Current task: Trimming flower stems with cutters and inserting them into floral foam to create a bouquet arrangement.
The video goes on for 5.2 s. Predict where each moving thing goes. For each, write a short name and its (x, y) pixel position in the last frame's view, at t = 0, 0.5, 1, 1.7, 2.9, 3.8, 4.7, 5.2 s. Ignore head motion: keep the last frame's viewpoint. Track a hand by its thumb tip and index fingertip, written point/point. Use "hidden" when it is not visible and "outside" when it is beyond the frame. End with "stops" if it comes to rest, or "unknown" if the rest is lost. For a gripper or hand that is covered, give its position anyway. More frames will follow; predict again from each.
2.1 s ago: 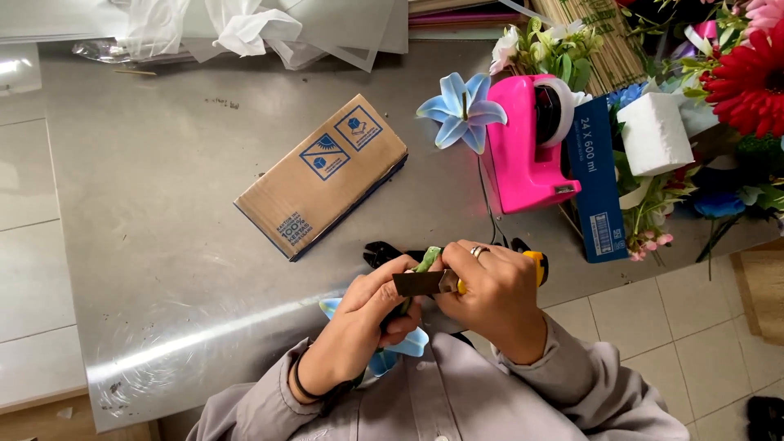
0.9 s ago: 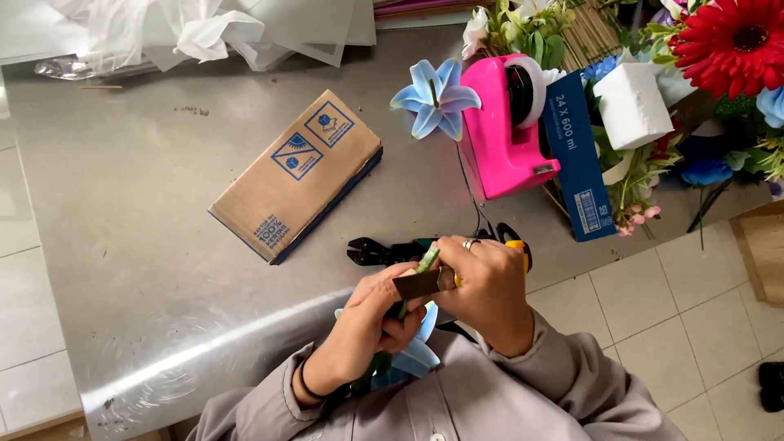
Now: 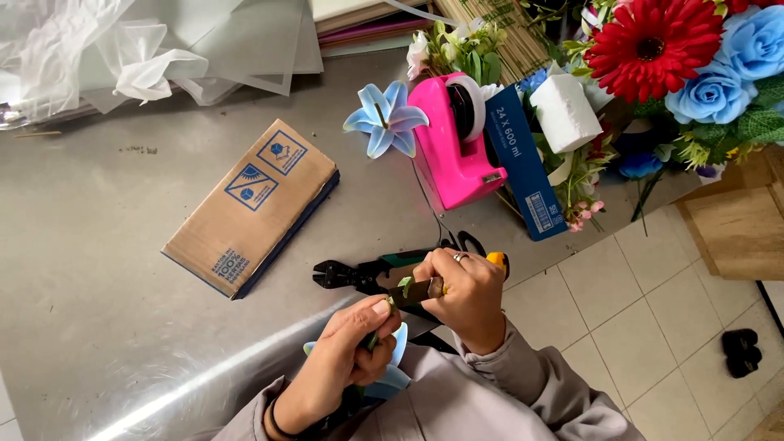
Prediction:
yellow utility knife: (451, 281) (440, 295) (440, 291) (459, 287) (448, 310) (589, 214) (456, 297) (478, 261)
large blue lily with stem and bud: (368, 361) (348, 359) (352, 376) (351, 379) (349, 366) (332, 390) (370, 381) (345, 365)
left hand: (384, 303)/(380, 338) (360, 301)/(360, 335) (370, 328)/(364, 360) (382, 318)/(370, 356) (368, 298)/(363, 332) (368, 346)/(353, 383) (386, 335)/(374, 366) (338, 303)/(334, 335)
right hand: (427, 266)/(433, 281) (417, 280)/(418, 293) (413, 273)/(421, 296) (447, 274)/(440, 289) (406, 314)/(443, 318) (567, 196)/(560, 224) (436, 270)/(440, 300) (458, 250)/(467, 271)

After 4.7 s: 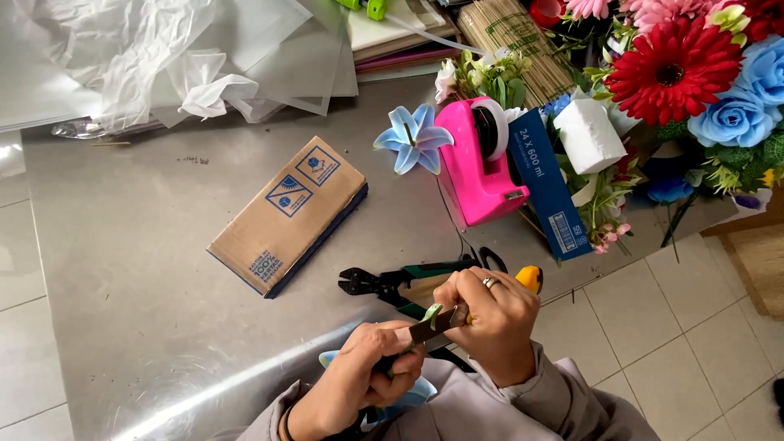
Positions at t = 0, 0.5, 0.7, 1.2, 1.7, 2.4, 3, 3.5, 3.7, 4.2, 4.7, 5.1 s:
yellow utility knife: (475, 306) (499, 276) (438, 304) (451, 301) (445, 305) (463, 286) (432, 251) (442, 250) stops
large blue lily with stem and bud: (390, 380) (367, 363) (364, 354) (351, 346) (375, 376) (376, 385) (239, 296) (321, 241) (417, 164) (369, 204) (463, 363) (441, 251)
single green leaf: hidden hidden hidden hidden hidden hidden hidden hidden hidden hidden (284, 269) (304, 262)
left hand: (407, 337)/(395, 366) (364, 303)/(358, 334) (378, 308)/(376, 340) (389, 336)/(380, 382) (379, 309)/(368, 345) (388, 341)/(369, 382) (347, 311)/(365, 293) (372, 313)/(401, 288) (378, 320)/(365, 301) (381, 284)/(379, 267) (347, 285)/(344, 278) (339, 286)/(340, 284)
right hand: (457, 279)/(460, 308) (479, 263)/(488, 285) (401, 297)/(421, 304) (425, 263)/(446, 288) (410, 291)/(423, 304) (465, 249)/(464, 275) (400, 257)/(405, 231) (394, 297)/(387, 297) (393, 272)/(380, 283) (386, 292)/(386, 292) (364, 313)/(361, 302) (359, 320)/(354, 311)

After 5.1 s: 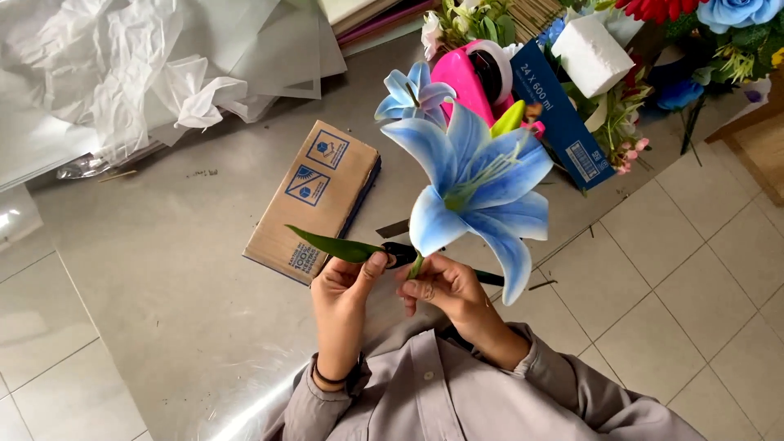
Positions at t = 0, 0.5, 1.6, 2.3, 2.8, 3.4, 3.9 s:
yellow utility knife: (397, 229) (397, 229) (397, 229) (397, 229) (397, 229) (397, 229) (443, 212)
large blue lily with stem and bud: (472, 202) (522, 154) (416, 188) (416, 176) (396, 180) (422, 172) (273, 229)
single green leaf: (337, 246) hidden (517, 180) stops
thin wooden skewer: hidden hidden hidden hidden (568, 113) (588, 152) (369, 235)
left hand: (381, 258)/(381, 256) (474, 175)/(482, 141) (478, 202)/(465, 195) (468, 213)/(448, 194) (473, 197)/(462, 187) (505, 203)/(504, 193) (375, 260)/(374, 247)
right hand: (408, 286)/(399, 280) (477, 255)/(469, 248) (538, 132)/(541, 142) (531, 146)/(534, 142) (599, 128)/(603, 127) (625, 113)/(619, 114) (461, 225)/(447, 199)

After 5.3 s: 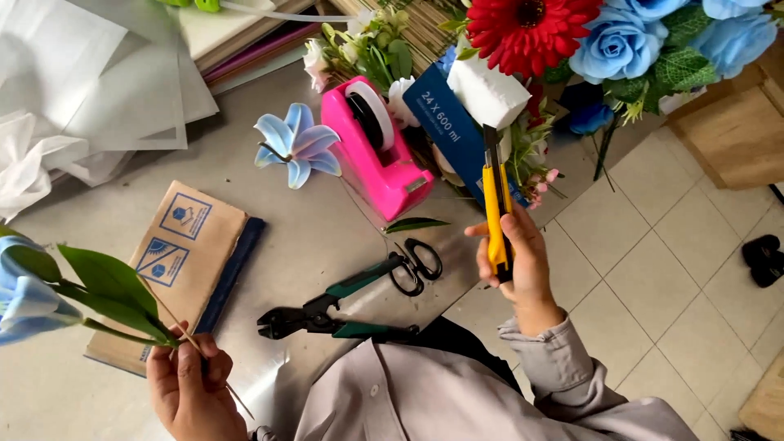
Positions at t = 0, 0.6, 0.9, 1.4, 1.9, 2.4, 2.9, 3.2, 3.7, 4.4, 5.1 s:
yellow utility knife: (496, 206) (567, 168) (558, 178) stops
large blue lily with stem and bud: (55, 294) (117, 266) (134, 304) (148, 376) (69, 396) (80, 318) (220, 254) (267, 222) (300, 197) (300, 222) (305, 181)
thin wooden skewer: (194, 343) (247, 316) (277, 314) (315, 285) (269, 334) (243, 337) hidden hidden hidden hidden hidden
left hand: (186, 345)/(187, 338) (238, 318)/(245, 306) (273, 324)/(281, 311) (271, 329)/(280, 315) (260, 338)/(252, 318) (247, 343)/(263, 325) (262, 339)/(268, 345) (263, 321)/(261, 303) (275, 306)/(275, 294) (280, 303)/(294, 312) (305, 304)/(303, 273)
right hand: (514, 216)/(496, 198) (565, 185)/(574, 157) (542, 167)/(546, 152) (308, 293)/(307, 279) (281, 344)/(284, 335) (319, 291)/(315, 282) (396, 148)/(404, 152) (397, 148)/(406, 157) (419, 173)/(413, 177) (438, 229)/(433, 235) (323, 303)/(342, 292)

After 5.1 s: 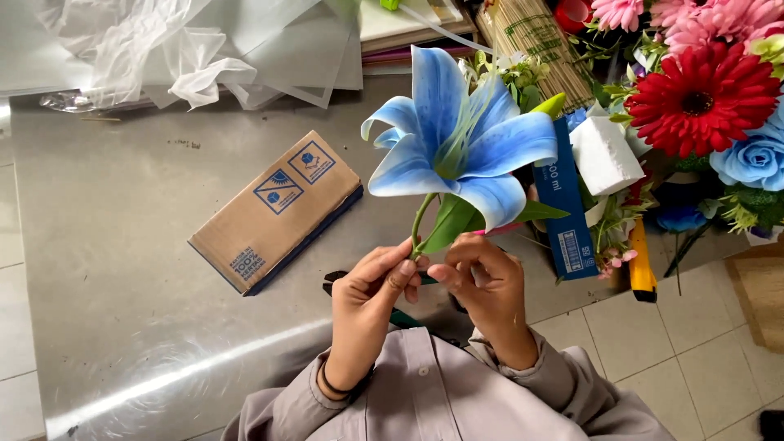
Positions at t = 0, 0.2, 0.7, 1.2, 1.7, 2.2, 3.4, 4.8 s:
large blue lily with stem and bud: (456, 165) (456, 162) (507, 183) (527, 242) (529, 215) (549, 237) (631, 197) (621, 152)
thin wooden skewer: hidden hidden hidden hidden (364, 309) hidden hidden (420, 290)
left hand: (408, 269)/(415, 242) (410, 267)/(415, 238) (411, 271)/(423, 245) (400, 266)/(412, 251) (410, 270)/(374, 213) (424, 283)/(419, 227) (486, 273)/(494, 290) (464, 260)/(476, 236)
right hand: (431, 273)/(446, 271) (427, 273)/(444, 277) (429, 262)/(431, 263) (418, 271)/(415, 250) (424, 286)/(445, 201) (450, 280)/(435, 263) (503, 259)/(499, 261) (485, 250)/(475, 236)

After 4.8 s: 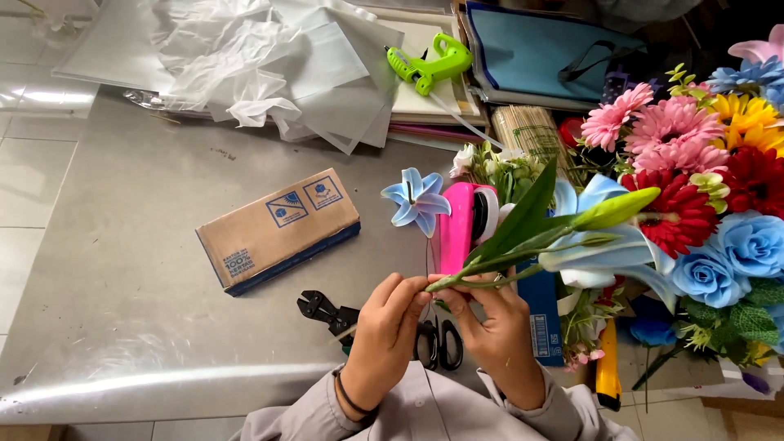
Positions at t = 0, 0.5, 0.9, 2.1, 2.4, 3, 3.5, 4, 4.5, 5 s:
large blue lily with stem and bud: (570, 233) (546, 247) (491, 209) (557, 266) (465, 176) (491, 194) (458, 172) (477, 179) (491, 188) (499, 200)
thin wooden skewer: (380, 315) (391, 309) (405, 294) (410, 305) (420, 294) (390, 276) (387, 279) (390, 282) (400, 286) (364, 306)
left hand: (424, 295)/(440, 279) (404, 296)/(397, 326) (411, 294)/(414, 303) (415, 298)/(410, 314) (413, 291)/(418, 313) (386, 281)/(399, 269) (387, 283)/(397, 272) (386, 284)/(398, 283) (396, 287)/(409, 286) (404, 296)/(407, 286)
right hand: (446, 294)/(440, 280) (422, 298)/(410, 285) (429, 288)/(431, 286) (422, 294)/(429, 295) (421, 287)/(434, 293) (479, 249)/(480, 260) (492, 283)/(480, 289) (482, 298)/(469, 305) (427, 333)/(424, 346) (418, 286)/(422, 304)

